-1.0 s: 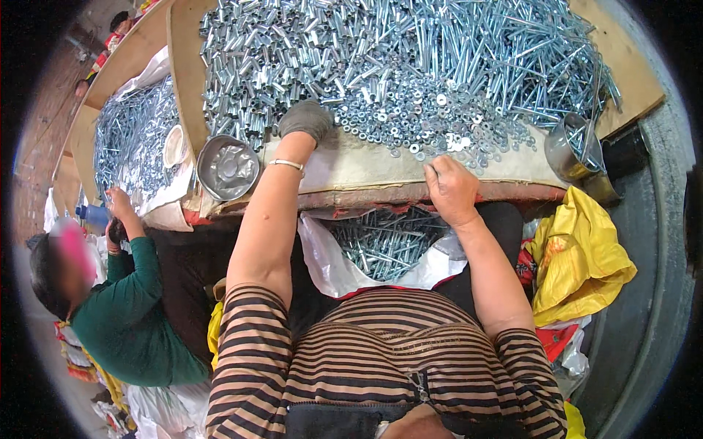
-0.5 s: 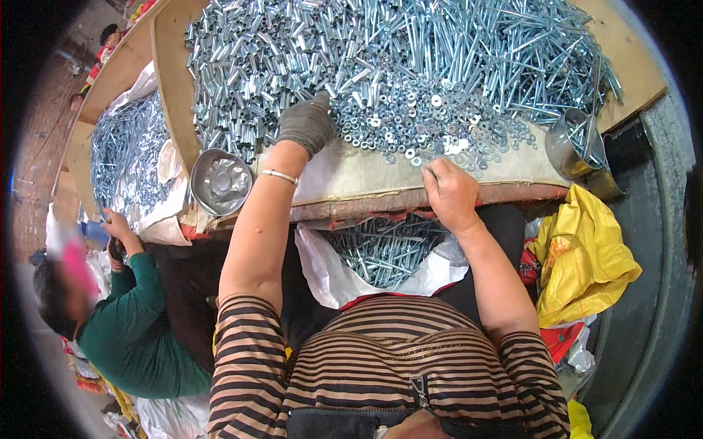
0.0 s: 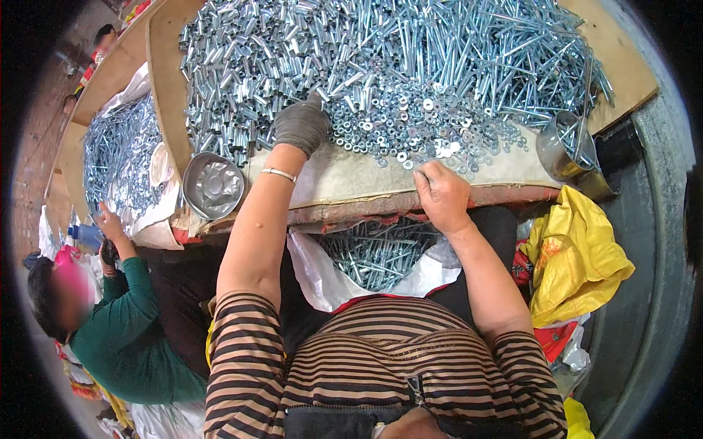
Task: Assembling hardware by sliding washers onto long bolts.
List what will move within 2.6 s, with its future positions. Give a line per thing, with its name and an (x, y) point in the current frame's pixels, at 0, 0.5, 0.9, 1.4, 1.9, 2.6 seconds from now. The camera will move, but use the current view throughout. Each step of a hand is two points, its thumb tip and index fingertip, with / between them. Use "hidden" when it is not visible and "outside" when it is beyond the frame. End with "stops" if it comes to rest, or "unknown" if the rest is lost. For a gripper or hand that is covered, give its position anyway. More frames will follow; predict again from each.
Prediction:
handful of short metal sleeves: hidden hidden (332, 148) (334, 161) (338, 164) (320, 149)
short metal sleeve: hidden hidden hidden (342, 64) (355, 94) (378, 154)
left hand: (321, 113)/(314, 104) (319, 117)/(308, 112) (312, 132)/(321, 134) (327, 144)/(336, 141) (332, 134)/(339, 140) (310, 136)/(324, 136)
right hand: (418, 174)/(422, 175) (416, 173)/(425, 174) (419, 174)/(426, 174) (343, 72)/(342, 68) (344, 71)/(343, 71) (378, 148)/(380, 141)

